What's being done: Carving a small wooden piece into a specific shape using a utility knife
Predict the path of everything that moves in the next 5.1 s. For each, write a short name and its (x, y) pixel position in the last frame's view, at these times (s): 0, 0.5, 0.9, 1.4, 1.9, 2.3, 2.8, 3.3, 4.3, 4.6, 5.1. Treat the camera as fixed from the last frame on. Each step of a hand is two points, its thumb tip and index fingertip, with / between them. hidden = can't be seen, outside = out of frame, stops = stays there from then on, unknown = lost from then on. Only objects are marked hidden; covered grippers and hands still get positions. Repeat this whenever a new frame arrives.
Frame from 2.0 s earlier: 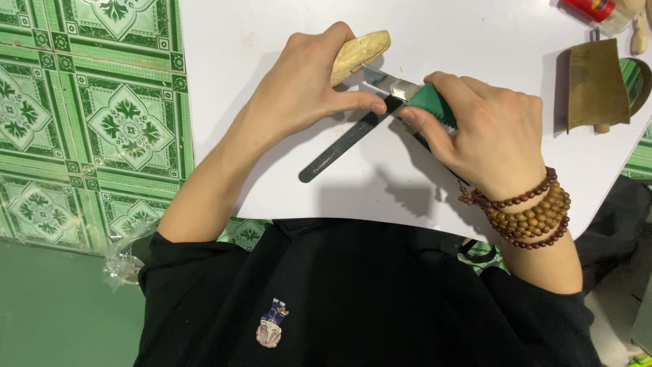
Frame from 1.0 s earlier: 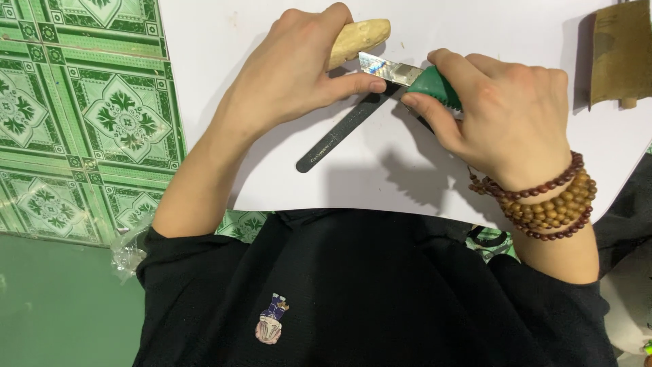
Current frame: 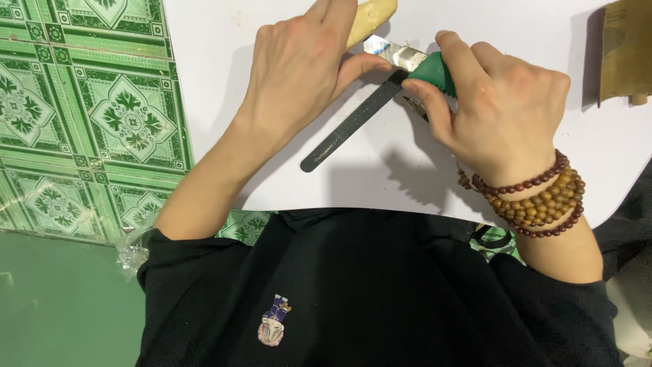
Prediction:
small pale wooden piece: (367, 20) (366, 17) (362, 15) (362, 40) (358, 35) (357, 30) (358, 36) (368, 42) (368, 46) (369, 49) (365, 24)
green-handled utility knife: (432, 70) (439, 64) (432, 67) (445, 64) (444, 61) (476, 28) (456, 74) (456, 77) (456, 80) (451, 79) (440, 65)
left hand: (398, 65)/(343, 14) (390, 57)/(342, 24) (388, 52)/(337, 29) (396, 72)/(340, 42) (397, 72)/(339, 37) (399, 49)/(334, 34) (395, 78)/(359, 41) (402, 79)/(356, 43) (403, 84)/(354, 45) (403, 82)/(350, 49) (398, 57)/(342, 21)
right hand: (406, 78)/(441, 36) (406, 73)/(443, 31) (402, 72)/(441, 30) (417, 82)/(439, 31) (415, 82)/(441, 29) (445, 34)/outside (434, 85)/(448, 42) (432, 88)/(449, 41) (432, 90)/(447, 45) (426, 90)/(444, 39) (412, 72)/(446, 23)

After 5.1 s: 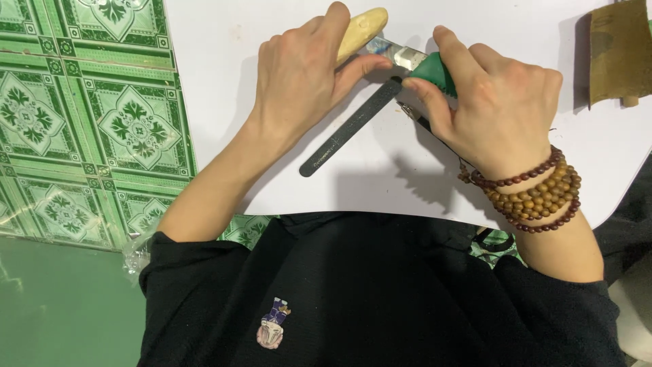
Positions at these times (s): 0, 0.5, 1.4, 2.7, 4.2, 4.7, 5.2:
small pale wooden piece: (359, 33) (360, 38) (368, 51) (365, 35) (368, 80) (365, 87) (363, 95)
green-handled utility knife: (433, 70) (519, 17) (448, 86) (434, 76) (456, 98) (469, 101) (463, 101)
left hand: (392, 63)/(337, 30) (398, 78)/(342, 41) (398, 89)/(353, 54) (395, 75)/(344, 44) (396, 120)/(342, 88) (381, 124)/(339, 96) (382, 140)/(337, 105)
right hand: (406, 78)/(438, 30) (476, 21)/outside (424, 96)/(447, 48) (405, 88)/(437, 36) (439, 113)/(445, 73) (455, 114)/(453, 79) (444, 118)/(428, 96)

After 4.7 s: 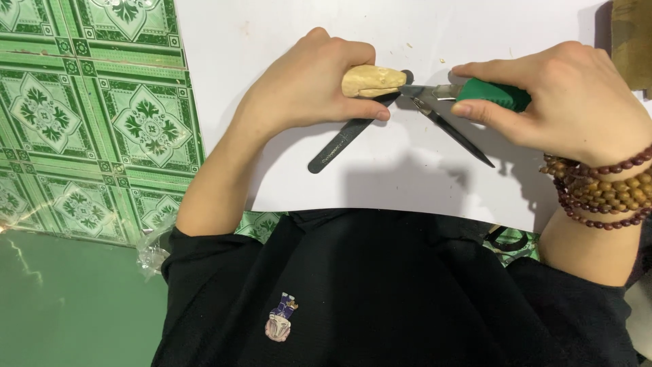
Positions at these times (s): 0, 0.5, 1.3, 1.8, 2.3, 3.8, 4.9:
small pale wooden piece: (371, 81) (368, 89) (368, 108) (367, 85) (366, 39) (364, 42) (360, 30)
green-handled utility knife: (479, 94) (472, 94) (468, 109) (464, 94) (449, 74) (448, 75) (459, 66)
left hand: (388, 119)/(345, 91) (388, 135)/(343, 99) (391, 156)/(337, 111) (401, 119)/(344, 97) (395, 64)/(348, 39) (401, 72)/(345, 42) (402, 67)/(340, 40)
right hand: (463, 107)/(462, 72) (452, 112)/(436, 89) (452, 129)/(431, 102) (445, 111)/(444, 71) (418, 85)/(450, 32) (417, 85)/(450, 29) (429, 75)/(459, 23)

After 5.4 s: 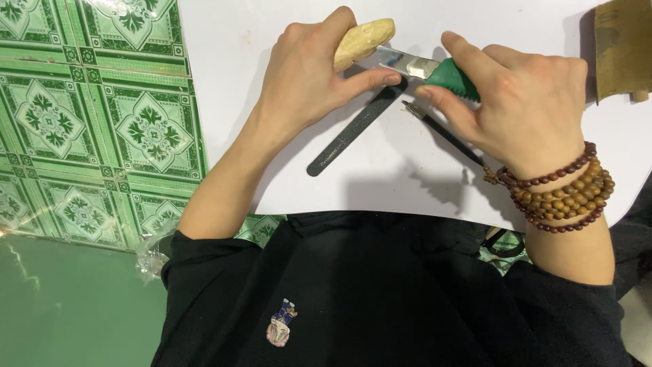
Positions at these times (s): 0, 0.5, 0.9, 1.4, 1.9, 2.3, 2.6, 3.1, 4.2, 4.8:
green-handled utility knife: (449, 77) (443, 74) (433, 63) (472, 66) (449, 78) (447, 78) (448, 79) (444, 76) (437, 61) (474, 55)
left hand: (401, 77)/(338, 51) (397, 69)/(342, 46) (393, 50)/(335, 36) (399, 74)/(357, 53) (399, 78)/(349, 50) (401, 77)/(348, 47) (399, 78)/(347, 51) (399, 78)/(346, 46) (397, 51)/(341, 36) (381, 39)/(372, 33)
right hand: (419, 87)/(448, 34) (411, 86)/(447, 28) (402, 68)/(455, 18) (446, 76)/(462, 32) (420, 92)/(445, 39) (416, 95)/(445, 37) (415, 94)/(441, 37) (409, 92)/(441, 35) (407, 67)/(453, 19) (446, 62)/(471, 19)

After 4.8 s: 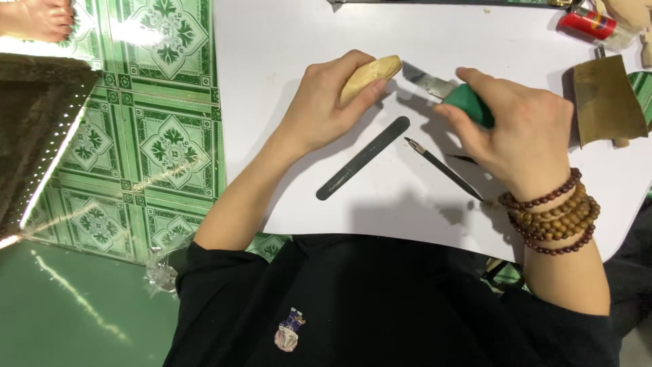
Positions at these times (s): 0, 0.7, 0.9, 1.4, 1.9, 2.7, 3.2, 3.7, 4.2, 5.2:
small pale wooden piece: (369, 77) (371, 87) (374, 90) (377, 76) (373, 78) (371, 84) (374, 85) (376, 88) (375, 87) (370, 86)
green-handled utility knife: (466, 101) (453, 117) (454, 116) (451, 106) (441, 103) (455, 113) (456, 115) (455, 116) (443, 116) (458, 115)
left hand: (384, 85)/(377, 79) (390, 108)/(387, 81) (398, 118)/(387, 84) (399, 104)/(369, 76) (396, 91)/(355, 83) (397, 107)/(371, 93) (402, 111)/(367, 94) (402, 114)/(365, 96) (400, 110)/(360, 90) (393, 111)/(372, 92)
right hand: (441, 105)/(463, 70) (426, 127)/(446, 94) (430, 126)/(451, 89) (422, 116)/(451, 84) (413, 108)/(449, 75) (429, 121)/(453, 87) (428, 124)/(452, 86) (428, 124)/(452, 87) (414, 126)/(449, 82) (432, 122)/(454, 91)

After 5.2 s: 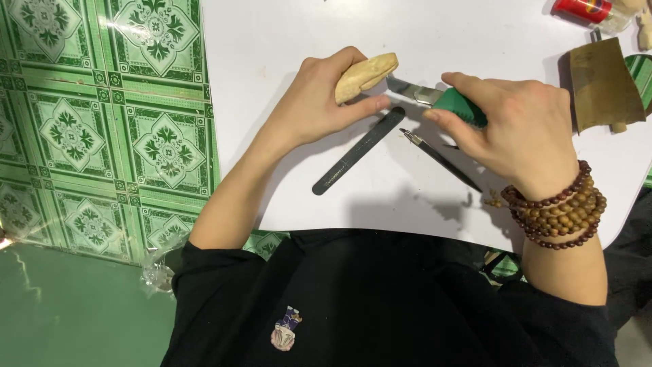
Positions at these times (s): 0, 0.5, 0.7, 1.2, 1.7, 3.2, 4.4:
small pale wooden piece: (365, 76) (371, 80) (375, 84) (375, 85) (370, 84) (375, 89) (376, 97)
green-handled utility knife: (454, 105) (446, 110) (446, 115) (453, 112) (445, 109) (454, 114) (464, 115)
left hand: (388, 101)/(366, 82) (398, 110)/(364, 85) (400, 112)/(365, 86) (403, 114)/(364, 87) (399, 107)/(352, 90) (400, 113)/(370, 92) (403, 123)/(367, 99)
right hand: (428, 112)/(450, 80) (419, 121)/(446, 84) (420, 126)/(448, 86) (427, 121)/(453, 82) (415, 118)/(443, 72) (426, 124)/(449, 88) (442, 124)/(456, 87)

